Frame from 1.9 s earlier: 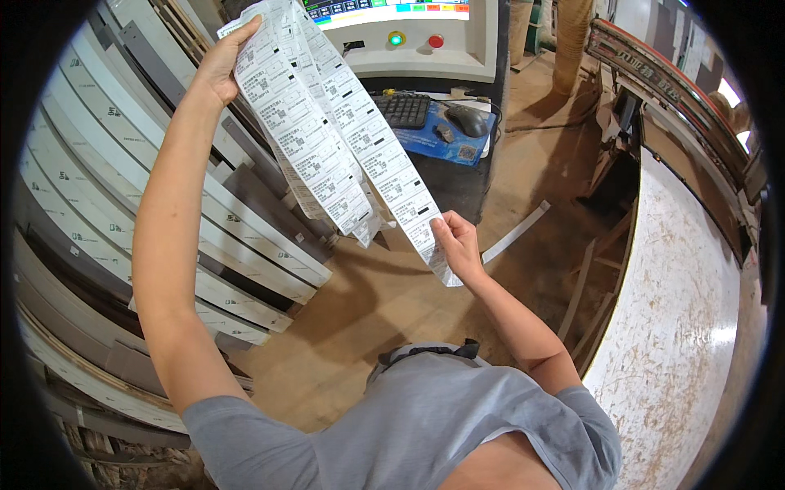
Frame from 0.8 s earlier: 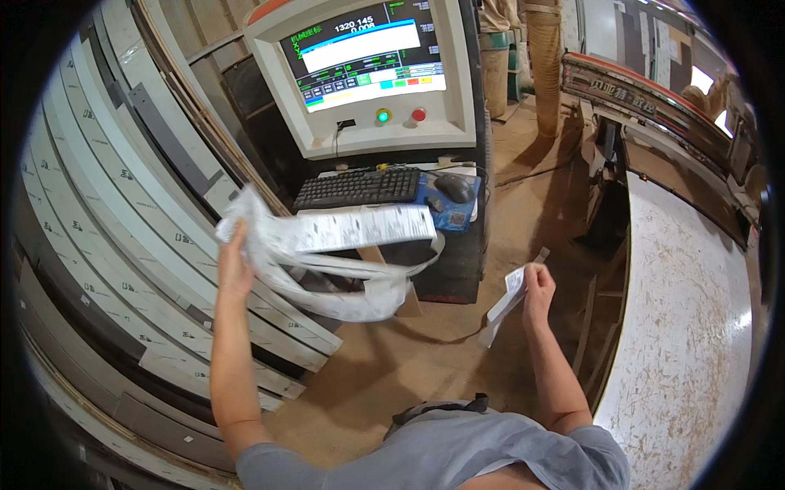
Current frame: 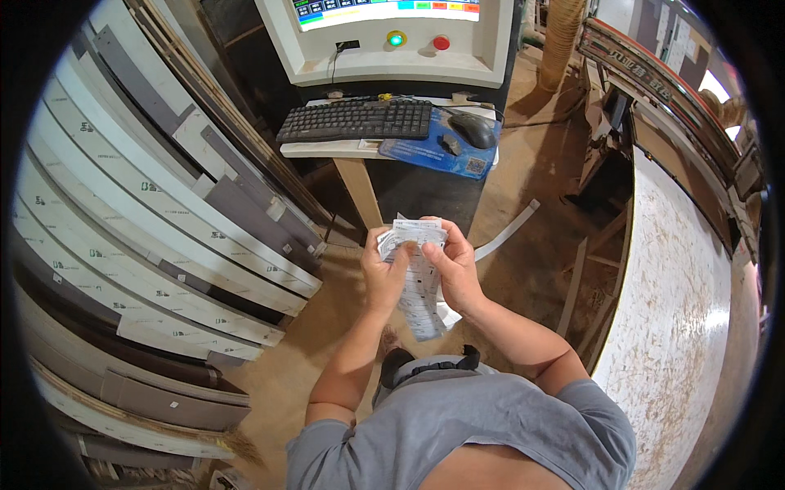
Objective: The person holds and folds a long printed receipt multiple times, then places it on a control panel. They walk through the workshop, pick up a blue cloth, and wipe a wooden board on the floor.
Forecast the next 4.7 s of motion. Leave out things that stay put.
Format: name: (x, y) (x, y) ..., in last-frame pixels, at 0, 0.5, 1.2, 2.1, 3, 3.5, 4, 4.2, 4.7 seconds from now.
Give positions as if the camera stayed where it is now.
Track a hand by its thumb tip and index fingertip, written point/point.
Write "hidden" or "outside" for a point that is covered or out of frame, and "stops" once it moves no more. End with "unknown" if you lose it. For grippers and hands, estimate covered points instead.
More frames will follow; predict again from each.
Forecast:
white printed label strips: (417, 272) (395, 213) (441, 175) (442, 181) stops
small dark stone: (450, 145) (450, 145) (468, 151) (442, 144) stops
left hand: (411, 241)/(398, 233) (395, 224)/(393, 204) (439, 160)/(441, 153) (412, 229)/(411, 211) (353, 304)/(356, 307) (356, 300)/(360, 305) (357, 305)/(357, 309) (359, 305)/(359, 309) (374, 300)/(373, 302)
right hand: (431, 239)/(424, 224) (400, 199)/(399, 193) (465, 153)/(471, 140) (473, 132)/(482, 118) (476, 138)/(475, 123) (475, 138)/(473, 124) (476, 138)/(474, 123) (468, 136)/(469, 121) (485, 153)/(490, 140)

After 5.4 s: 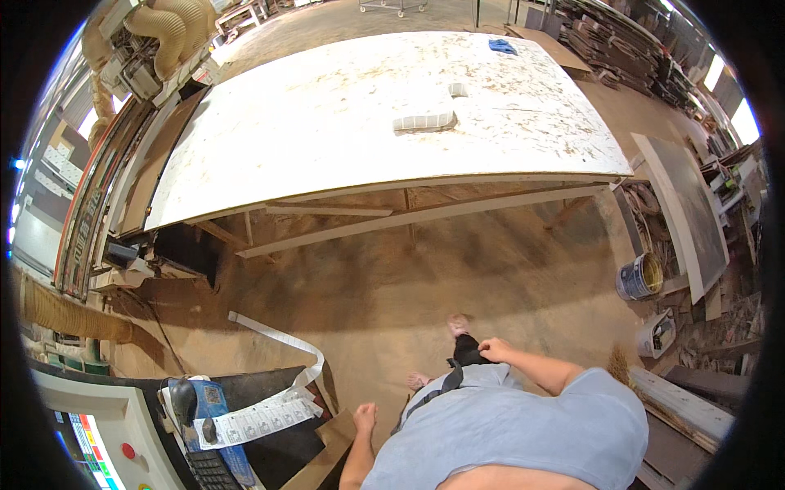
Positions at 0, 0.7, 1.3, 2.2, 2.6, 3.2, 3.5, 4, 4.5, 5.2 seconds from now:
black keyboard: (215, 473) (215, 473) (259, 487) outside outside outside outside outside hidden hidden
small thin metal tool: hidden hidden hidden (195, 480) (198, 474) (217, 445) (232, 423) (270, 266) (241, 187) (232, 144)
left hand: (375, 405)/(377, 407) (358, 398)/(347, 397) outside (204, 484)/(201, 482) (208, 476)/(203, 478) (194, 489)/outside (232, 420)/(230, 407) (278, 275)/(276, 270) (247, 195)/(246, 195) (237, 153)/(233, 147)
right hand: (480, 352)/(480, 350) (503, 298)/(500, 297) (407, 342)/(405, 342) (393, 338)/(394, 338) (397, 344)/(398, 343) (393, 353)/(393, 350) (397, 343)/(398, 340) (390, 256)/(391, 257) (347, 198)/(346, 196) (346, 191)/(346, 184)

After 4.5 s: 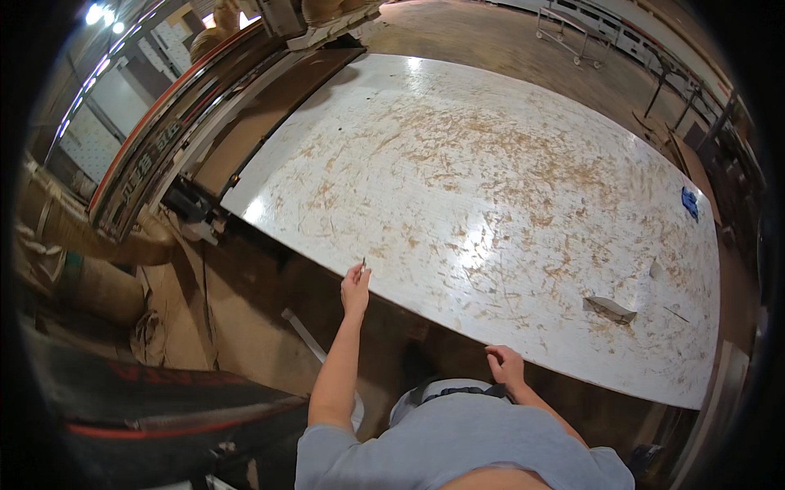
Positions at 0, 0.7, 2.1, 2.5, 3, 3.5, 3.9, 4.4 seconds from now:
small thin metal tool: (363, 266) (362, 166) (363, 168) (363, 168) hidden hidden hidden hidden
left hand: (366, 273)/(363, 266) (364, 177)/(361, 166) (465, 351)/(493, 334) (474, 451)/(491, 445) outside outside unknown
right hand: (491, 356)/(490, 350) (491, 337)/(495, 328) (479, 325)/(487, 318) (479, 400)/(486, 392) unknown

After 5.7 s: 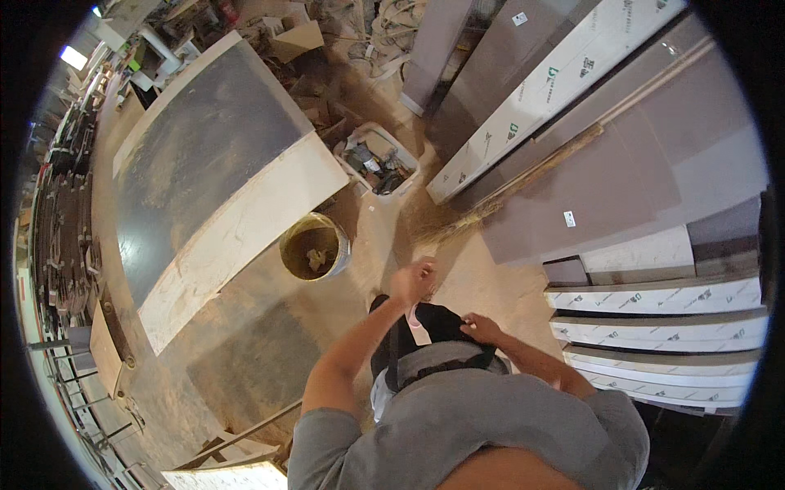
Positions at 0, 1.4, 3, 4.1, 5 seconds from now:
metal staple gun: hidden (392, 170) (557, 393) outside outside
left hand: (436, 275)/(432, 265) (398, 196)/(396, 203) (522, 346)/(516, 345) outside outside
right hand: (459, 330)/(462, 319) (426, 330)/(453, 328) (426, 426)/(423, 424) outside outside

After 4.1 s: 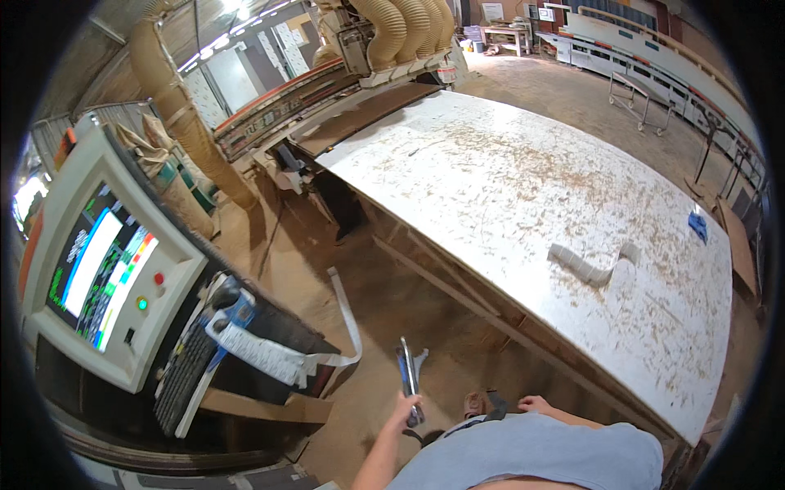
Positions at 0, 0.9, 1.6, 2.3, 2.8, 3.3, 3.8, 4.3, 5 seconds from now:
metal staple gun: (410, 377) (375, 164) hidden hidden hidden hidden (395, 160) stops
left hand: (421, 395)/(413, 393) (379, 180)/(368, 173) (535, 415)/(541, 419) (594, 459)/(593, 458) (614, 476)/(609, 476) (651, 487)/(646, 489) (697, 432)/(694, 433) (735, 342)/(735, 335) (705, 239)/(703, 225)
right hand: (520, 407)/(521, 405) (470, 325)/(474, 329) (490, 441)/(492, 441) outside outside outside (695, 464)/(693, 464) (732, 397)/(730, 397) (737, 338)/(735, 338)

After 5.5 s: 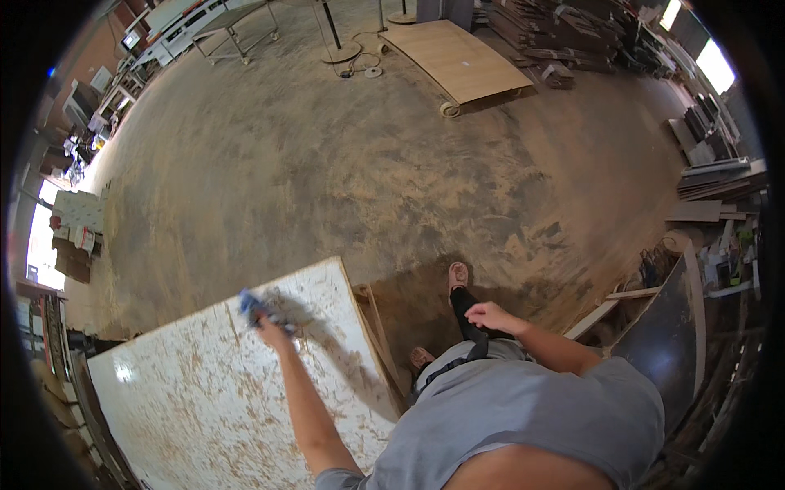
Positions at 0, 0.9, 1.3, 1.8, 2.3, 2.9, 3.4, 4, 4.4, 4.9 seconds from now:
blue cloth work gloves: (263, 312) (438, 82) (449, 54) (481, 50) (464, 95) (402, 88) (389, 100) (379, 96) (381, 88) (380, 102)
small white card: (465, 64) (465, 64) (465, 64) (465, 64) (465, 64) (469, 69) (462, 68) (458, 76) (457, 79) (456, 88)
left hand: (261, 311)/(265, 310) (412, 89)/(421, 89) (422, 49)/(431, 52) (456, 58)/(459, 64) (454, 67)/(452, 64) (463, 74)/(464, 72) (453, 81)/(451, 82) (453, 82)/(446, 81) (453, 86)/(449, 86) (451, 92)/(454, 93)
right hand: (469, 317)/(466, 317) (466, 72)/(462, 71) (480, 55)/(473, 57) (489, 49)/(486, 53) (472, 92)/(469, 97) (412, 79)/(407, 84) (394, 90)/(388, 97) (387, 87)/(381, 90) (389, 79)/(382, 81) (379, 97)/(372, 102)

